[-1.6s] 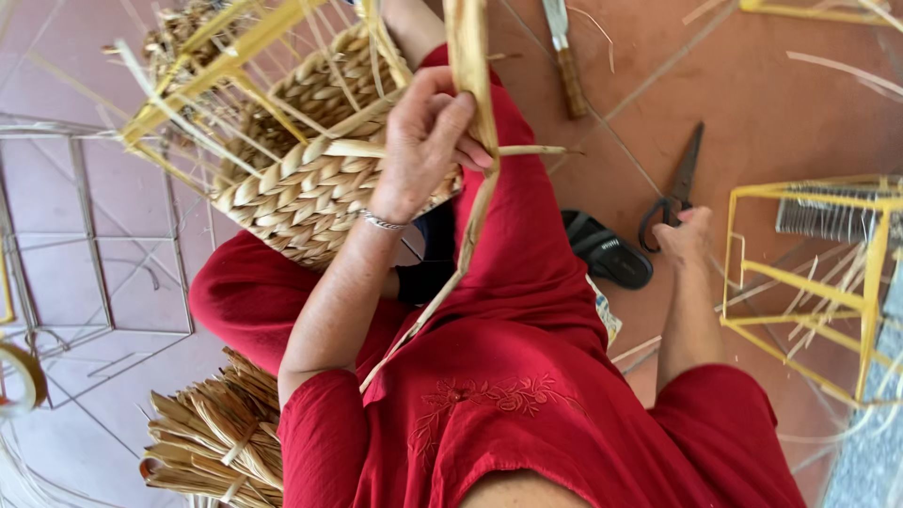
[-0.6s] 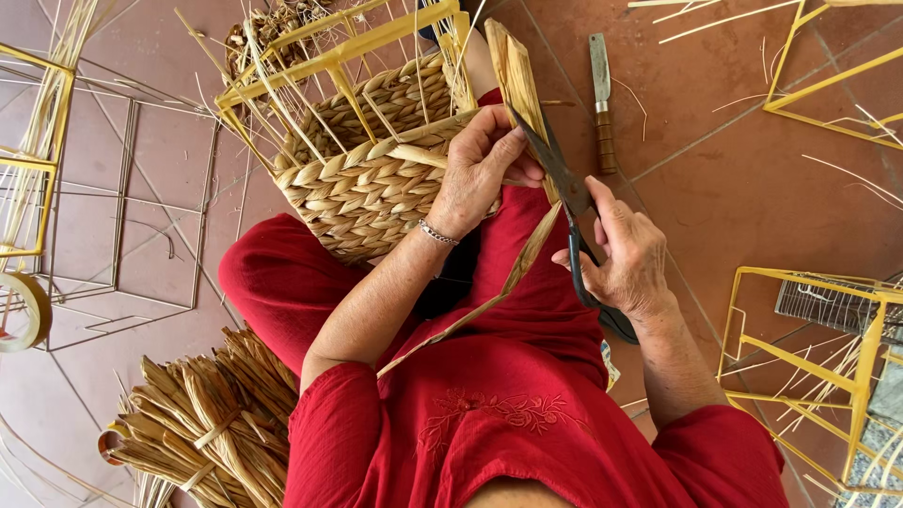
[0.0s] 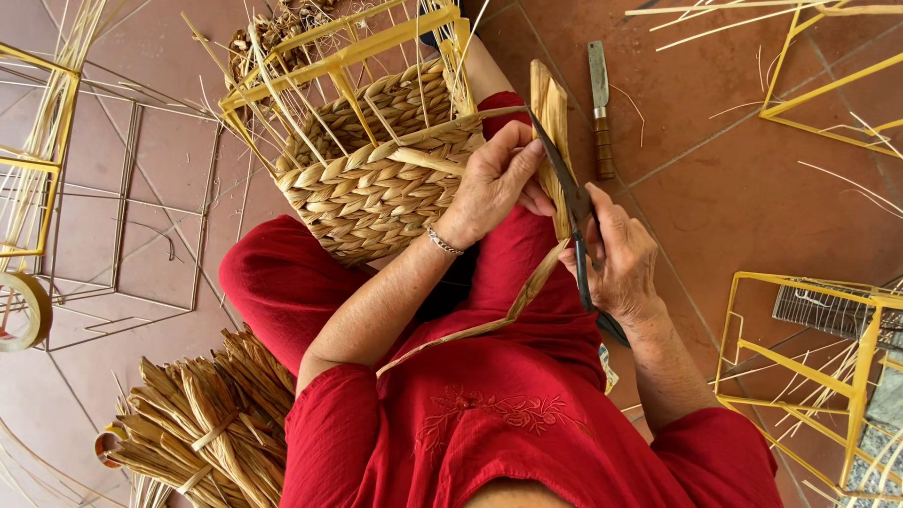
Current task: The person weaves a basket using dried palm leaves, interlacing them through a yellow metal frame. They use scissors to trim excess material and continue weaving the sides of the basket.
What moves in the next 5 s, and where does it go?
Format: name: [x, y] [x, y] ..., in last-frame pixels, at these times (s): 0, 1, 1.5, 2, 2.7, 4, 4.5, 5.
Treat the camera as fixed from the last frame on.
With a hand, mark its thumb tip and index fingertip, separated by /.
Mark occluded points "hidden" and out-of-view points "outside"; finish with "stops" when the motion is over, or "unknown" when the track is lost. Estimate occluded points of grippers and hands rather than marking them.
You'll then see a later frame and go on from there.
black scissors: [573, 205] [575, 213] [584, 206] [639, 181] [713, 254] [633, 268] stops
long dried palm leaf: [557, 251] [557, 276] [562, 283] [561, 206] [519, 126] hidden [300, 118] [497, 175]
left hand: [533, 144]/[544, 147] [539, 155]/[546, 158] [552, 164]/[558, 165] [497, 80]/[509, 94] [43, 70]/[72, 73] unknown
right hand: [554, 246]/[589, 188] [559, 251]/[586, 197] [570, 243]/[595, 188] [630, 212]/[638, 184] [695, 248]/[710, 261] [736, 148]/[731, 145] [521, 139]/[520, 131] [561, 123]/[561, 107]

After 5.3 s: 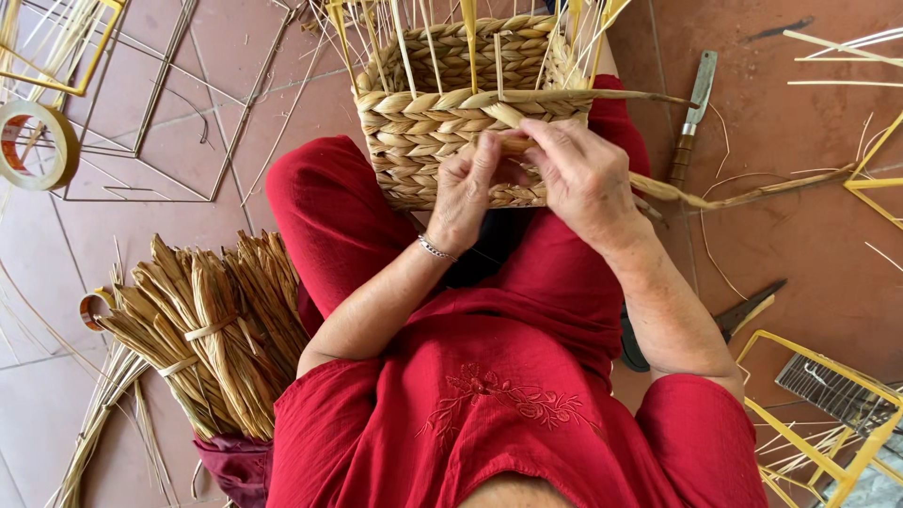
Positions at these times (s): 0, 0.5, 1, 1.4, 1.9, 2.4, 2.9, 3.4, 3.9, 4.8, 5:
long dried palm leaf: [656, 188] [681, 140] [682, 100] [707, 126] [761, 162] [711, 174] [695, 194] [783, 156] [753, 165] [815, 120] [798, 110]
left hand: [482, 132]/[517, 129] [499, 105]/[498, 98] [497, 122]/[493, 117] [515, 84]/[509, 35] [537, 124]/[546, 93] [537, 96]/[535, 93] [540, 77]/[535, 45] [554, 84]/[567, 82] [578, 107]/[563, 92] [565, 69]/[561, 19] [569, 70]/[565, 44]
right hand: [536, 150]/[538, 122] [545, 95]/[567, 97] [516, 103]/[542, 101] [556, 153]/[580, 133] [577, 72]/[598, 72] [579, 94]/[607, 87] [582, 109]/[615, 114] [611, 130]/[631, 124] [628, 88]/[630, 86] [594, 113]/[625, 96] [587, 143]/[608, 132]

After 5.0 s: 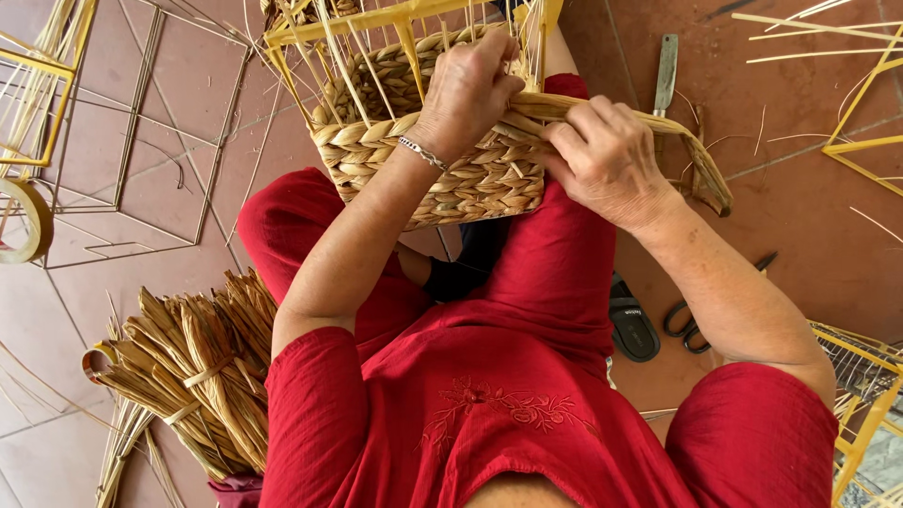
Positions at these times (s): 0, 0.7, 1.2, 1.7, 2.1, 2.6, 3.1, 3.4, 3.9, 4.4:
long dried palm leaf: [677, 130] [637, 195] [703, 106] [701, 105] [765, 151] [660, 176] [637, 197] stops
left hand: [516, 78]/[506, 54] [528, 112]/[513, 99] [506, 130]/[493, 126] [512, 84]/[499, 32] [535, 112]/[530, 87] [521, 72]/[505, 59] [525, 85]/[525, 86] [539, 37]/[522, 42] [541, 0]/[542, 18] outside
right hand: [541, 149]/[558, 136] [558, 96]/[569, 98] [522, 102]/[559, 93] [568, 153]/[582, 114] [604, 55]/[600, 59] [553, 95]/[550, 81] [556, 62]/[545, 31] [590, 89]/[581, 66] [613, 77]/[597, 62] [624, 76]/[607, 77]

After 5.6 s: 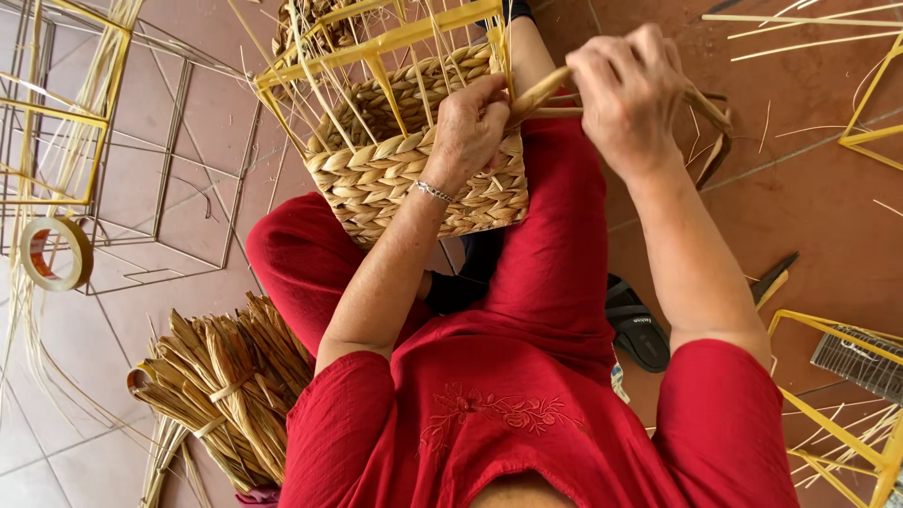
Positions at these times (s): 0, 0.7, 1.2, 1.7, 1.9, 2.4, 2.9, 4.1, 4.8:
woven basket with yellow frame: [406, 127] [388, 128] [412, 147] [402, 147] [416, 139] [416, 136] [411, 134] [422, 129] [426, 125]
long dried palm leaf: [684, 87] [505, 90] [396, 161] [316, 183] [364, 172] [302, 168] [350, 152] [468, 174] [488, 172]
left hand: [506, 99]/[511, 84] [417, 116]/[406, 113] [321, 175]/[305, 162] [328, 151]/[311, 126] [343, 143]/[346, 121] [372, 159]/[357, 150] [344, 171]/[330, 170] [385, 167]/[374, 145] [372, 155]/[360, 150]
right hand: [581, 71]/[582, 71] [526, 87]/[534, 85] [462, 131]/[491, 119] [445, 132]/[457, 118] [413, 136]/[417, 126] [393, 118]/[406, 118] [372, 140]/[394, 121] [382, 107]/[395, 113] [393, 129]/[425, 120]

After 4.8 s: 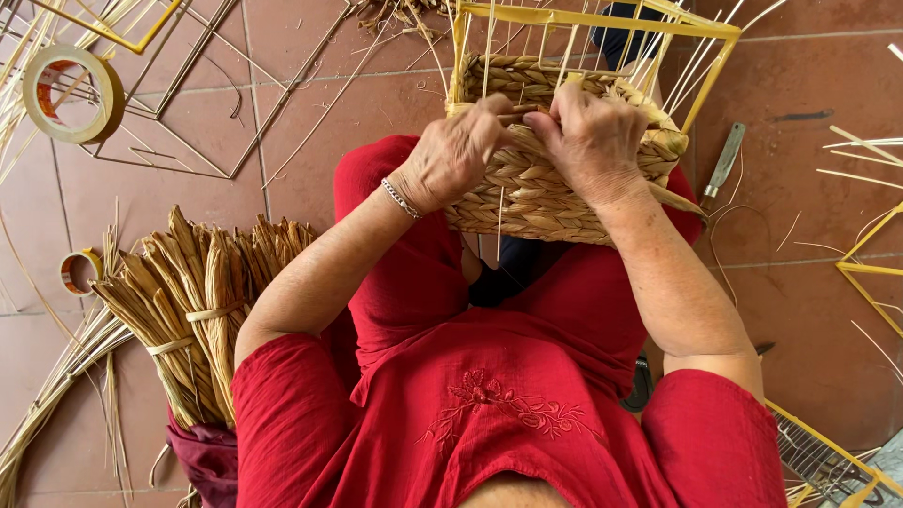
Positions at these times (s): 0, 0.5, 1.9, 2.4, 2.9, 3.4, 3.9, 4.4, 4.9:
woven basket with yellow frame: [567, 124] [564, 130] [541, 130] [516, 150] [520, 144] [482, 156] [545, 132] [575, 126] [582, 123]
long dried palm leaf: [670, 198] [675, 210] [553, 150] hidden hidden hidden [631, 187] stops
tapered dried palm leaf: hidden hidden hidden hidden hidden [310, 255] [503, 207] [454, 235] [512, 202]
left hand: [504, 129]/[501, 121] [512, 124]/[514, 84] [487, 92]/[489, 77] [285, 185]/[285, 167] [263, 268]/[260, 268] [324, 237]/[311, 221] [481, 239]/[472, 204] [512, 112]/[511, 86] [509, 142]/[512, 135]
right hand: [526, 113]/[561, 118] [539, 119]/[562, 120] [553, 126]/[584, 134] [572, 156]/[601, 155] [588, 150]/[613, 151] [512, 162]/[530, 161] [564, 187]/[540, 175] [862, 111]/[853, 117] [547, 123]/[572, 128]

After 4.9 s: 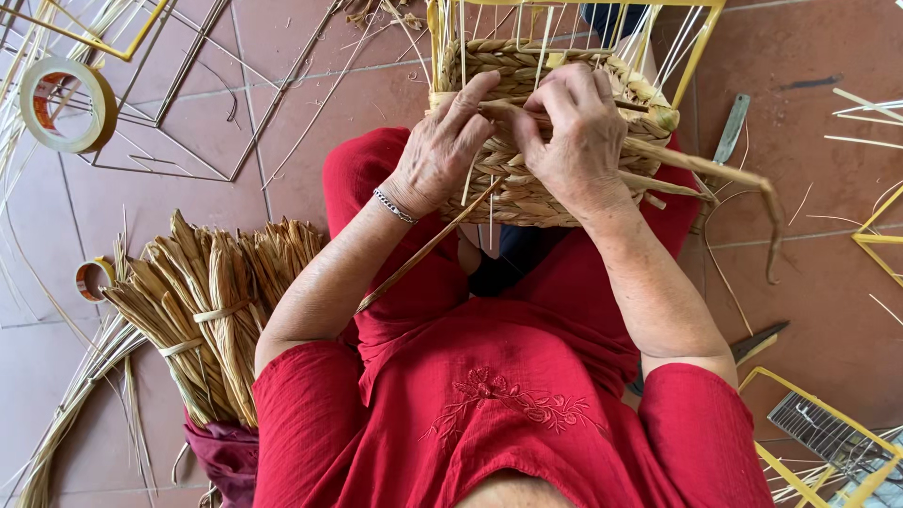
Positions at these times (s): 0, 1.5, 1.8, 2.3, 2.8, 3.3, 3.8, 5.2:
tapered dried palm leaf: [487, 195] [494, 190] [491, 194] [494, 193] [533, 141] [621, 67] [594, 22] [435, 162]
left hand: [479, 135]/[479, 127] [539, 131]/[526, 115] [526, 129]/[524, 106] [537, 89]/[521, 85] [544, 101]/[552, 88] [546, 104]/[537, 96] [524, 85]/[509, 80] [539, 105]/[532, 93]
right hand: [517, 112]/[542, 115] [571, 76]/[586, 90] [556, 100]/[587, 89] [559, 118]/[579, 126] [571, 166]/[580, 140] [576, 99]/[586, 103] [554, 91]/[556, 79] [576, 84]/[569, 76]

